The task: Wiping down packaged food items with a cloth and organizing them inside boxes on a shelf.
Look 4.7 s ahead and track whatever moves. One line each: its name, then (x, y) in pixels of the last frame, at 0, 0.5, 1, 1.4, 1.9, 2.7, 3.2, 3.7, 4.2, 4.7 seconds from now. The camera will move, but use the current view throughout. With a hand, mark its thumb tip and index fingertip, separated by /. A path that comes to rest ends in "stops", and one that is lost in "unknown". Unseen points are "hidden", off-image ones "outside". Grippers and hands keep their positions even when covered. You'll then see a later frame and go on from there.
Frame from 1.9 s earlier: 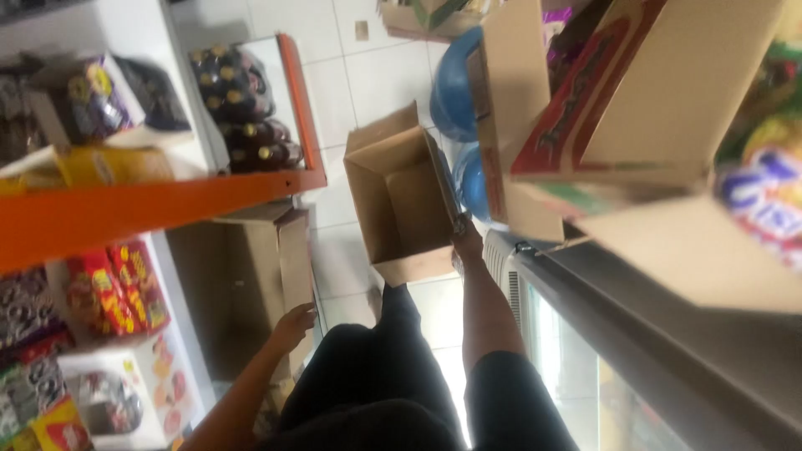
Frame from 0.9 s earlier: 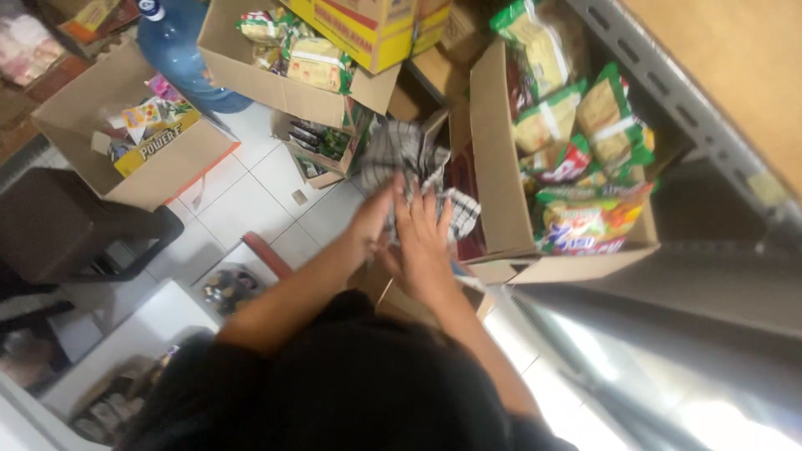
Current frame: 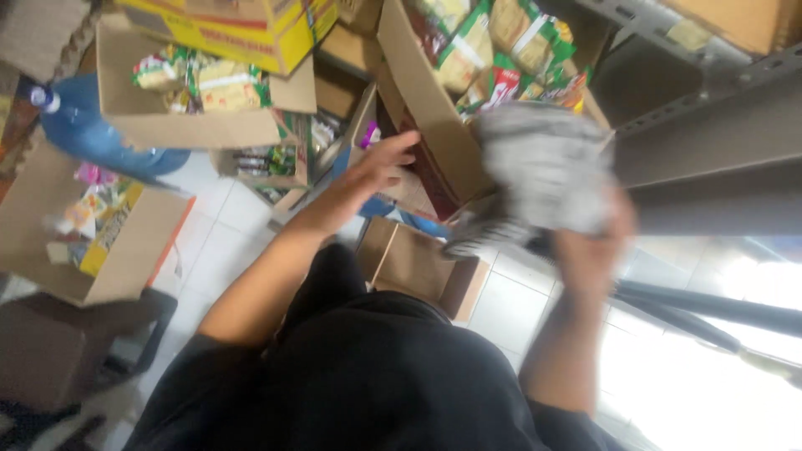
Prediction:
black-and-white checkered cloth: (539, 173) (611, 157) (521, 242) (522, 217) outside outside outside (408, 86) outside outside
green instant noodle packet: hidden hidden (521, 51) (473, 39) outside outside outside outside outside outside
left hand: (384, 178)/(413, 140) (394, 23)/outside (487, 61)/(483, 51) (438, 7)/outside outside outside outside outside outside outside
right hand: (554, 214)/(582, 184) (612, 197)/(685, 178) (494, 281)/(542, 284) (520, 245)/(549, 241) (261, 42)/outside (264, 37)/outside (319, 61)/(341, 16) (429, 42)/(488, 10) outside outside

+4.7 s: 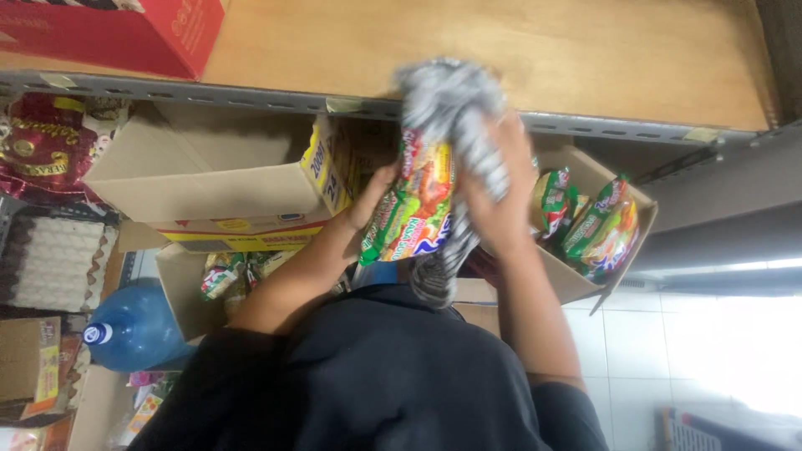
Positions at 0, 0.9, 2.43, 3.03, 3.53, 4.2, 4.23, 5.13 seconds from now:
black-and-white checkered cloth: (461, 138) (424, 182) (658, 345) (538, 297) (554, 253) (467, 161) (453, 170) (414, 218)
green instant noodle packet: (414, 200) (387, 114) hidden hidden hidden (304, 39) stops
green instant noodle packet: (467, 152) (467, 152) (467, 152) (465, 151) (463, 162) (419, 171) (408, 158) (429, 144)
left hand: (387, 154)/(432, 150) (374, 166)/(366, 123) unknown
right hand: (458, 176)/(474, 131) (428, 227)/(442, 205) (711, 358)/(717, 352) (542, 286)/(558, 265) (581, 242)/(599, 218) (437, 191)/(468, 146) (430, 197)/(461, 153) (411, 234)/(414, 206)

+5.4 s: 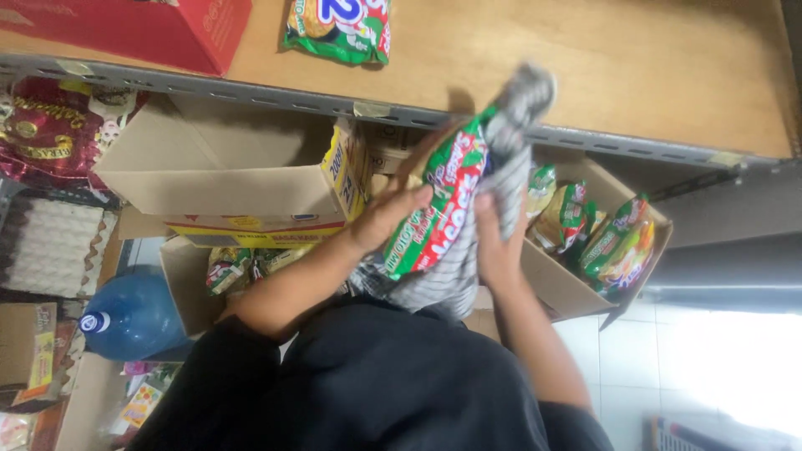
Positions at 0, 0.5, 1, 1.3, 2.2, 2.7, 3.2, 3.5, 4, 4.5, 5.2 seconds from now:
black-and-white checkered cloth: (482, 213) (670, 315) (712, 378) (667, 332) (683, 319) (539, 215) (568, 228) (431, 168) (428, 182) (501, 209) (448, 172)
green instant noodle packet: (441, 198) (428, 59) hidden hidden hidden hidden hidden hidden hidden (402, 30) (402, 30)
green instant noodle packet: (619, 248) (619, 248) (619, 248) (619, 248) (566, 222) (471, 225) (393, 188) (382, 191) (455, 147) (454, 211) (403, 237)
left hand: (434, 194)/(451, 127) (479, 48)/(474, 44) unknown
right hand: (485, 193)/(501, 154) (714, 353)/(766, 345) (769, 416)/outside (696, 364)/(735, 347) (730, 361)/(735, 315) (540, 239)/(552, 213) (607, 226)/(615, 190) (414, 235)/(445, 186) (404, 234)/(414, 190) (508, 232)/(542, 158) (422, 252)/(434, 180)

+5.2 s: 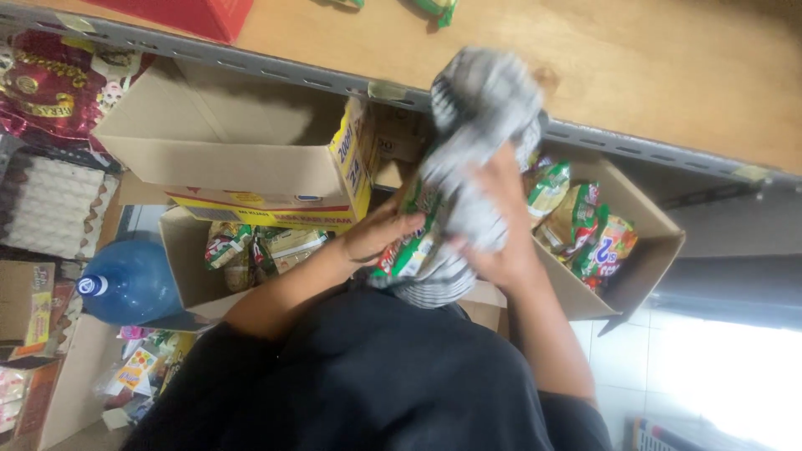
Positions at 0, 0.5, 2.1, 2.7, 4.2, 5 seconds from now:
black-and-white checkered cloth: (470, 169) (509, 187) (680, 331) (644, 307) (466, 214) (454, 206)
green instant noodle packet: (416, 232) (442, 179) hidden hidden outside outside
green instant noodle packet: (548, 190) (548, 190) (548, 190) (560, 186) (431, 142) (415, 148)
left hand: (423, 220)/(442, 163) (411, 177)/(437, 132) (525, 146)/(510, 140) (552, 182)/(570, 155) (402, 185)/(436, 152) (392, 154)/(394, 111)
right hand: (435, 249)/(455, 177) (475, 221)/(520, 161) (709, 381)/(723, 366) (672, 335)/(707, 323) (439, 271)/(447, 210) (427, 197)/(481, 123)

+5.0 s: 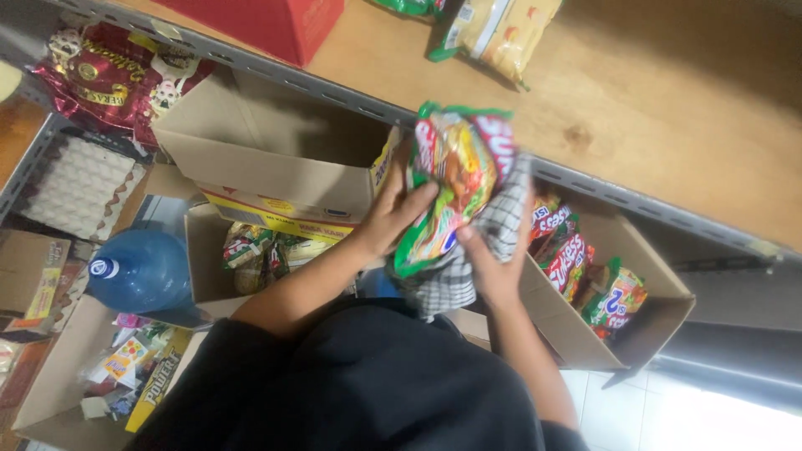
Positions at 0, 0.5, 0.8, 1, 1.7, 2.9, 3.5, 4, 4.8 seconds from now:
black-and-white checkered cloth: (482, 244) (521, 209) (683, 323) (712, 362) (638, 336) (478, 254) (437, 243) (484, 277) (476, 262)
green instant noodle packet: (451, 185) (391, 85) (392, 78) (392, 75) (394, 62) stops
green instant noodle packet: (614, 298) (614, 298) (614, 298) (614, 298) (606, 290) (516, 210) (446, 170) (509, 204) (480, 175)
left hand: (431, 188)/(436, 149) (377, 122)/(358, 54) unknown
right hand: (459, 232)/(517, 172) (538, 223)/(578, 200) (719, 345)/(771, 366) (708, 365)/(768, 357) (611, 285)/(635, 282) (447, 289)/(442, 257) (403, 292)/(402, 253) (520, 243)/(545, 206) (530, 220)/(533, 203)

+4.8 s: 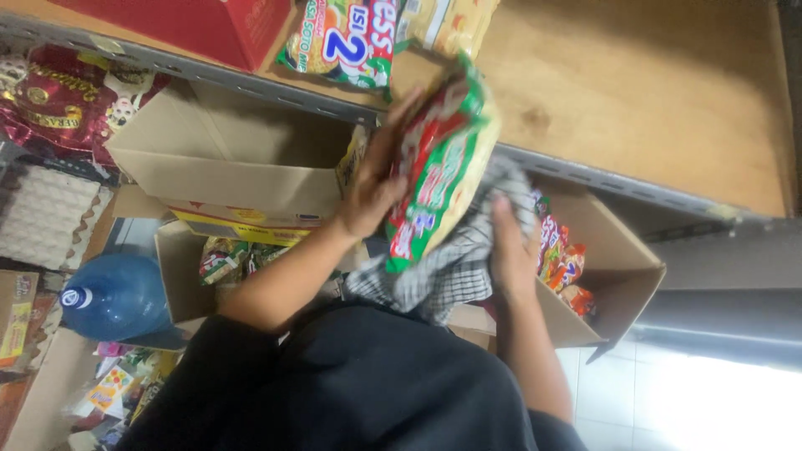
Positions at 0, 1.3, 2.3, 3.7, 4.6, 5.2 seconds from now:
black-and-white checkered cloth: (451, 251) (663, 325) (633, 294) (553, 214) (552, 224) (518, 226)
green instant noodle packet: (439, 163) (463, 78) stops
green instant noodle packet: (548, 244) (548, 244) (574, 217) (471, 195) (519, 196) (530, 134)
left hand: (407, 179)/(414, 93) (541, 185)/(527, 142) (542, 222)/(558, 196) (450, 190)/(486, 170) (478, 221)/(470, 123) (511, 149)/(503, 98)
right hand: (498, 204)/(502, 187) (718, 332)/(749, 316) (635, 290)/(668, 282) (535, 205)/(604, 172) (549, 206)/(561, 167) (479, 271)/(479, 236)

